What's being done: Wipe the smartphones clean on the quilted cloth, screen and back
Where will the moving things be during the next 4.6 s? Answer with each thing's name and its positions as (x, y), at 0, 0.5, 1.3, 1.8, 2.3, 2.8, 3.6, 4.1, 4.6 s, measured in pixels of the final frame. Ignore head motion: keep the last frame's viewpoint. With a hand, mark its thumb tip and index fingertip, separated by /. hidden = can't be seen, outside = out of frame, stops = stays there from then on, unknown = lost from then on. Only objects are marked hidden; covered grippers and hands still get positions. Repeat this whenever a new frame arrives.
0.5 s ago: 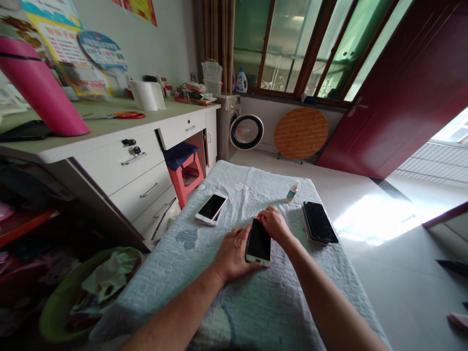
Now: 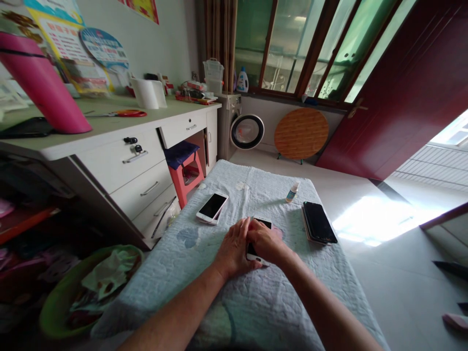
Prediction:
small orange wiping cloth: hidden hidden (263, 215) hidden hidden hidden (273, 258) (273, 249) (273, 242)
left hand: (258, 264)/(250, 218) (260, 264)/(251, 219) (266, 265)/(255, 233) stops

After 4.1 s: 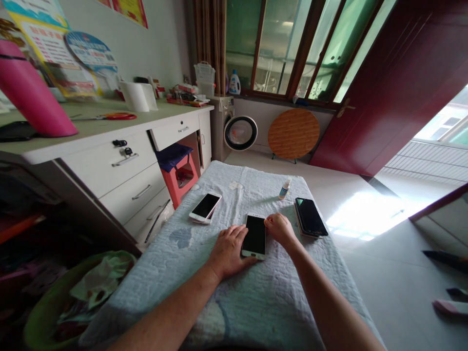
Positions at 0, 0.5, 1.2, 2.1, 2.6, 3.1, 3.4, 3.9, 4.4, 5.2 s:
small orange wiping cloth: (266, 245) (266, 238) (254, 249) hidden hidden (259, 257) (265, 247) (253, 254) (261, 220) (248, 210)
left hand: (260, 260)/(250, 230) (259, 261)/(250, 230) (255, 257)/(249, 231) (256, 256)/(249, 231) (246, 236)/(248, 230) (246, 245)/(249, 230) (246, 245)/(249, 230) (243, 242)/(249, 229) (246, 243)/(250, 230) (258, 261)/(249, 231)
right hand: (267, 221)/(267, 227) (267, 236)/(267, 244) (256, 251)/(252, 256) (257, 250)/(255, 256) (247, 258)/(243, 263) (264, 259)/(258, 263) (268, 248)/(262, 252) (259, 255)/(252, 259) (263, 221)/(259, 222) (250, 211)/(248, 214)

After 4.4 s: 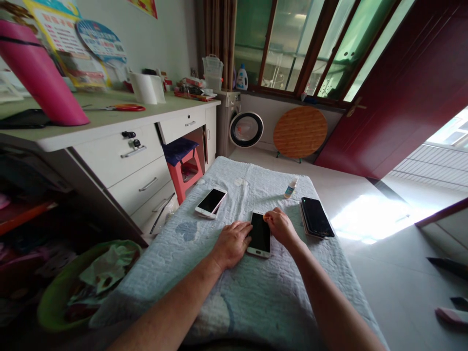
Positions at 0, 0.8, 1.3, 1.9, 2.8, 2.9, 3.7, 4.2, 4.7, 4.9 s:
small orange wiping cloth: (266, 217) (254, 207) (266, 212) hidden hidden hidden hidden (251, 210) (266, 211) (267, 218)
left hand: (252, 240)/(255, 227) (263, 258)/(255, 228) (261, 258)/(256, 229) (260, 255)/(255, 228) (262, 259)/(256, 228) (262, 259)/(253, 222) (262, 259)/(249, 218) (263, 258)/(257, 230) stops
right hand: (268, 219)/(264, 220) (256, 208)/(253, 211) (268, 212)/(263, 213) (259, 245)/(252, 249) (255, 214)/(250, 216) (254, 218)/(248, 221) (251, 222)/(247, 226) (253, 209)/(249, 212) (268, 210)/(265, 213) (271, 214)/(270, 218)

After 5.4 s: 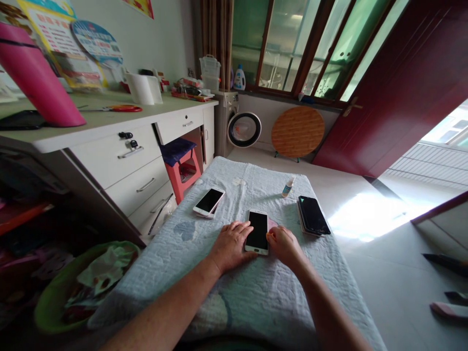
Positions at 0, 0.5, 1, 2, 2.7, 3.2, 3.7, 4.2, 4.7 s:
small orange wiping cloth: (268, 236) (268, 259) (256, 246) hidden (266, 252) (258, 239) (255, 221) (253, 207) (258, 221)
left hand: (259, 256)/(254, 229) (257, 252)/(254, 229) (246, 237)/(254, 229) (248, 239)/(255, 230) (248, 237)/(254, 230) (254, 255)/(255, 230) stops
right hand: (271, 234)/(270, 241) (270, 257)/(267, 262) (260, 248)/(256, 254) (249, 250)/(245, 249) (270, 253)/(265, 257) (262, 239)/(256, 244) (257, 211)/(254, 215) (256, 208)/(254, 211) (270, 213)/(269, 216)

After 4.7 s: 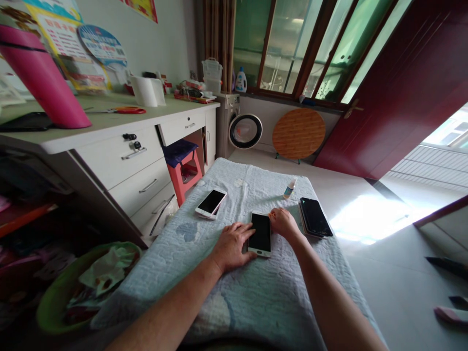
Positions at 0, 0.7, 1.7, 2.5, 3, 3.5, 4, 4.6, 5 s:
white-fronted smartphone with rose-gold back: (260, 234) (258, 235) (259, 233) (259, 235) (260, 234) (259, 225) (257, 220) stops
small orange wiping cloth: (260, 223) (269, 247) (265, 244) (268, 237) (274, 232) (271, 226) (267, 228) (261, 227) (263, 230)
left hand: (258, 256)/(257, 231) (259, 262)/(255, 231) (262, 260)/(256, 232) (262, 262)/(257, 234) (267, 262)/(256, 239) (259, 247)/(261, 230) (253, 242)/(258, 230) (256, 247)/(258, 235) (248, 239)/(252, 224)
right hand: (272, 215)/(271, 218) (270, 246)/(271, 253) (267, 243)/(263, 247) (273, 240)/(269, 240) (275, 234)/(273, 236) (270, 226)/(268, 227) (264, 227)/(262, 227) (263, 229)/(260, 230) (261, 230)/(258, 231)

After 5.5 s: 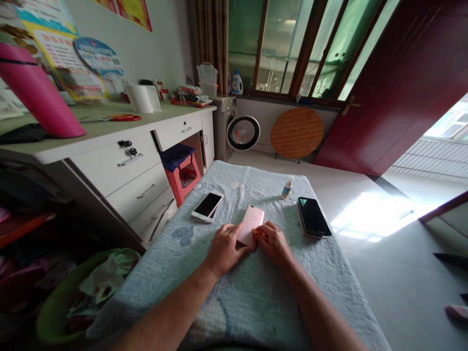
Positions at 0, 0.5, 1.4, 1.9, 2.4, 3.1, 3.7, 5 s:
small orange wiping cloth: (258, 233) (258, 237) (261, 215) (257, 237) (261, 213) (249, 209) (261, 211) (255, 215)
left hand: (250, 249)/(245, 226) (256, 252)/(248, 235) stops
right hand: (257, 233)/(254, 235) (258, 239)/(255, 242) (261, 213)/(259, 216) (259, 239)/(256, 244) (262, 213)/(259, 216) (253, 208)/(249, 210) (264, 211)/(260, 209) (257, 217)/(252, 218)

